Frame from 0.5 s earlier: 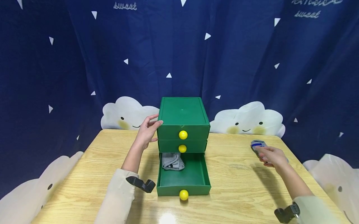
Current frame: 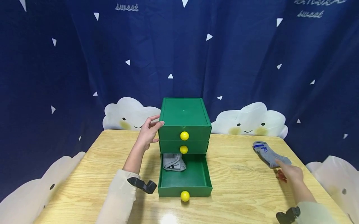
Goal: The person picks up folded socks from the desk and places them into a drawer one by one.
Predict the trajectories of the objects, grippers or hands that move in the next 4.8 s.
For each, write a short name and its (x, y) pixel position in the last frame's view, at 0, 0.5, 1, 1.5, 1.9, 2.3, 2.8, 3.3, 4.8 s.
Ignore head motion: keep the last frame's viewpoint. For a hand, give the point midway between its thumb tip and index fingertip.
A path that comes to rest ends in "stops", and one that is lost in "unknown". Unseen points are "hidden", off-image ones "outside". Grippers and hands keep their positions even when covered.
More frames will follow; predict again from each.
gray socks with blue stripes: (271, 156) (271, 155) (274, 157) (277, 153) (267, 149) (256, 149) (244, 151) (218, 157) (192, 169)
right hand: (278, 163) (277, 165) (282, 160) (293, 155) (283, 146) (270, 144) (256, 141) (230, 146) (198, 157)

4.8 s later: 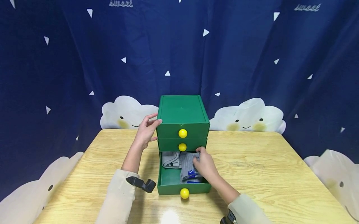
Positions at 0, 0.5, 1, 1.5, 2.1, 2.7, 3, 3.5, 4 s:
green drawer with yellow knob: (184, 179) (184, 179) (184, 179) (184, 179) (184, 178) (184, 175) (183, 168) (182, 159) hidden
right hand: (197, 154) (195, 159) (192, 165) (193, 170) (187, 193) (184, 189) (183, 178) (183, 163) unknown

